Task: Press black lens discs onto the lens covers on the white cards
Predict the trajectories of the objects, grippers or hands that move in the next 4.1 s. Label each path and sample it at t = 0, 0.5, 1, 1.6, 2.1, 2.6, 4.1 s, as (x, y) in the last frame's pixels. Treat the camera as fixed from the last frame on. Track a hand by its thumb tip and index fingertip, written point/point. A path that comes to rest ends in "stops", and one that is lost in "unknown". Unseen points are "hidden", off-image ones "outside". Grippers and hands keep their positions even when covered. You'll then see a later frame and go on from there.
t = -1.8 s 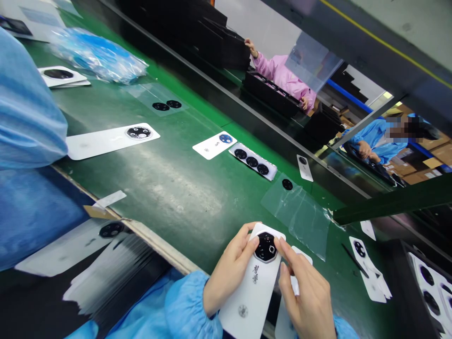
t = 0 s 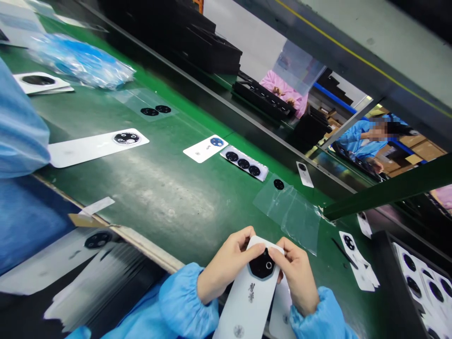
white phone back card: (251, 292) (258, 263) (307, 173) (270, 155) stops
white phone back card: (281, 309) (281, 309) (287, 293) (270, 265) (258, 265) (255, 265) (262, 276)
black lens disc: (279, 185) (279, 185) (279, 185) (279, 185) (278, 183) (279, 184) (305, 219)
left hand: (269, 242)/(253, 250) (259, 217)/(248, 230) (290, 286)/(302, 247) (265, 258)/(266, 220) (259, 246)/(256, 218) (257, 245)/(255, 218) (266, 250)/(267, 225)
right hand: (268, 246)/(276, 262) (266, 266)/(268, 270) (311, 178)/(313, 177) (282, 166)/(282, 166) (278, 179)/(279, 177) (279, 184)/(281, 181) (305, 230)/(302, 215)

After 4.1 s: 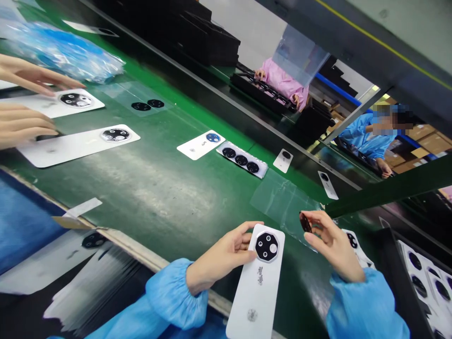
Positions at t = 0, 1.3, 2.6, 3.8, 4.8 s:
black lens disc: (305, 223) (272, 252) (273, 251) (267, 250) (266, 250)
left hand: (263, 254)/(265, 225) (267, 256)/(272, 232) (269, 255)/(273, 231) (261, 241)/(264, 223) (260, 244)/(261, 223)
right hand: (305, 232)/(302, 215) (277, 267)/(270, 241) (276, 265)/(271, 242) (267, 260)/(271, 242) (274, 261)/(275, 240)

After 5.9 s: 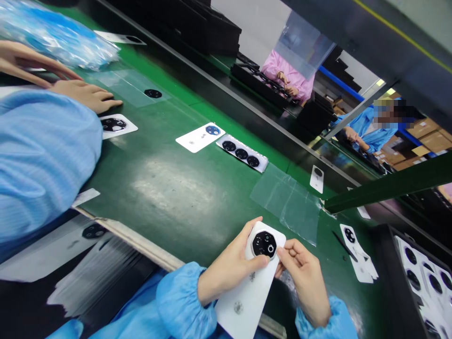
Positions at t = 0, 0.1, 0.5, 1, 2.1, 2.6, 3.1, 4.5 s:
white phone back card: (250, 280) (250, 280) (250, 279) (248, 282) (257, 288) (262, 279) (261, 275) (263, 271)
black lens disc: (263, 245) (263, 245) (263, 244) (263, 244) (266, 259) (272, 245) (267, 239) (268, 235)
left hand: (269, 258)/(261, 219) (269, 259)/(260, 219) (267, 256)/(260, 220) (269, 254)/(262, 225) (276, 241)/(257, 250) (280, 257)/(277, 244) (273, 250)/(270, 239) (268, 232)/(273, 230)
right hand: (277, 248)/(277, 257) (277, 248)/(277, 258) (282, 243)/(278, 257) (282, 242)/(278, 255) (275, 242)/(280, 257) (286, 233)/(282, 244) (275, 247)/(272, 243) (280, 235)/(277, 242)

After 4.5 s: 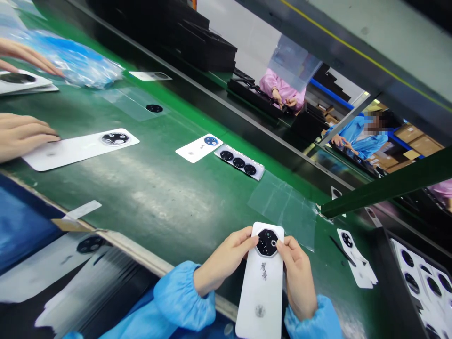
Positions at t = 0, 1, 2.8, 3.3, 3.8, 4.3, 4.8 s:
white phone back card: (262, 280) (298, 152) stops
black lens disc: (267, 242) (315, 146) stops
clear sheet of six black lens discs: (239, 162) (239, 162) (247, 161) (244, 159) (248, 159) (257, 155) (296, 237)
left hand: (265, 237)/(270, 235) (241, 226)/(250, 224) (260, 160)/(265, 156) (258, 156)/(262, 151) (256, 142)/(257, 138) (247, 146)/(249, 150) (293, 221)/(299, 222)

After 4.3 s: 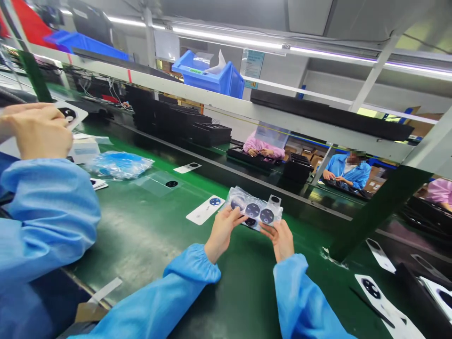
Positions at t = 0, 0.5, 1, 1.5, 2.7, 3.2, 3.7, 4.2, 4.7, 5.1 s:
clear sheet of six black lens discs: (253, 210) (299, 293) (295, 299) (280, 309) (301, 290) (313, 261) (309, 285) (301, 263) (292, 254) (291, 258)
left hand: (243, 206)/(246, 207) (291, 270)/(298, 270) (287, 277)/(300, 276) (302, 277)/(310, 273) (308, 251)/(312, 262) (288, 207)/(297, 212) (301, 250)/(305, 240) (284, 220)/(286, 226) (282, 223)/(283, 223) (286, 227)/(286, 226)
right hand: (274, 219)/(275, 222) (297, 252)/(290, 248) (294, 263)/(293, 270) (306, 275)/(304, 281) (325, 263)/(328, 268) (324, 244)/(322, 239) (347, 272)/(335, 259) (319, 243)/(318, 246) (307, 238)/(308, 237) (289, 229)/(287, 234)

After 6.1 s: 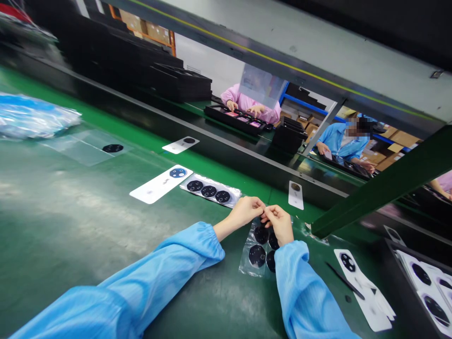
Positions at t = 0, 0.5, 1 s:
clear sheet of six black lens discs: (263, 245) (263, 245) (263, 233)
left hand: (267, 208)/(266, 206) (264, 208)/(264, 204) (262, 202)/(261, 193)
right hand: (264, 208)/(265, 212) (265, 210)/(265, 214) (274, 226)/(274, 229)

